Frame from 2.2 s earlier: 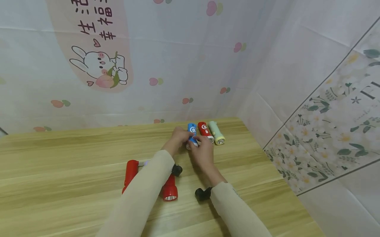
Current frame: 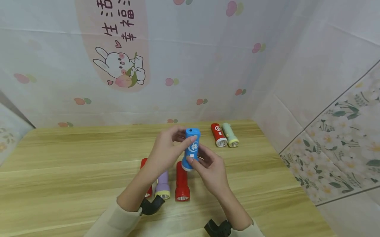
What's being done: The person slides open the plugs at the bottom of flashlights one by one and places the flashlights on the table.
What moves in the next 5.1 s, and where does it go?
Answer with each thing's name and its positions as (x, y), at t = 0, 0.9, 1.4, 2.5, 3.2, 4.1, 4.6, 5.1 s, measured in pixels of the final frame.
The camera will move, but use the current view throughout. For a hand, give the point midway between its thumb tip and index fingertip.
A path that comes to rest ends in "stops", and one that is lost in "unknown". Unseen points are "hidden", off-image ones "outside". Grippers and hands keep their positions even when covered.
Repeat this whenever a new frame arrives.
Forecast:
blue flashlight: (191, 149) (182, 159) (181, 162) (185, 160) stops
left hand: (195, 136) (184, 142) (183, 147) (185, 148) (185, 149) (186, 149) (186, 150) (186, 153)
right hand: (192, 151) (181, 160) (180, 164) (185, 161) (183, 163) (183, 165) (183, 166) (182, 168)

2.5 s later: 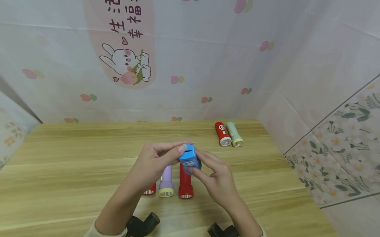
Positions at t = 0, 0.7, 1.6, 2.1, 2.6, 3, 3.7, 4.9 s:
right hand: (190, 160) (188, 162) (188, 163) (188, 165) (187, 167) (187, 168) (187, 167) (184, 165)

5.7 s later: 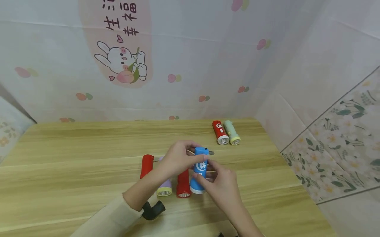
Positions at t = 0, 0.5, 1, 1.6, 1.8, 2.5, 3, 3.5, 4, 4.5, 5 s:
blue flashlight: (200, 170) (203, 175) (203, 177) (202, 178) (201, 178) stops
left hand: (208, 154) (207, 160) (207, 169) (204, 170) (204, 170) (201, 166) (202, 167) (201, 166) (202, 166) (203, 165) (208, 151)
right hand: (199, 167) (201, 174) (202, 178) (201, 177) (200, 176) (197, 179) (198, 179) (198, 179) (198, 178) (201, 172) (208, 164)

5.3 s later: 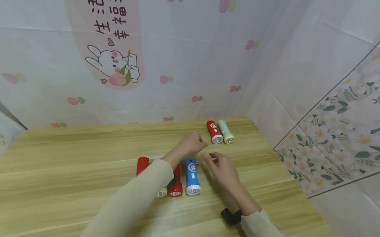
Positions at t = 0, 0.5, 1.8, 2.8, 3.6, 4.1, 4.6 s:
red flashlight with white logo and rim: (214, 132) (214, 132) (213, 134) (213, 133) (216, 134) (210, 143) (201, 150)
left hand: (206, 147) (211, 138) (213, 137) (213, 131) (217, 130) (212, 138) (201, 144)
right hand: (209, 156) (214, 145) (216, 142) (215, 141) (218, 138) (211, 146) (202, 153)

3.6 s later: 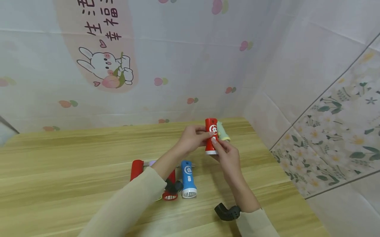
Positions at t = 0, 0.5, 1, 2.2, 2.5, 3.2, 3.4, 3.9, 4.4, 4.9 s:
red flashlight with white logo and rim: (212, 136) (205, 146) (196, 153) (176, 157) (176, 162) stops
left hand: (213, 132) (208, 140) (196, 146) (175, 144) (177, 149) (173, 150) (171, 150) (172, 155) stops
right hand: (214, 140) (207, 148) (198, 155) (177, 160) (174, 162) (172, 168) (172, 167) (173, 169) (174, 168) (175, 166)

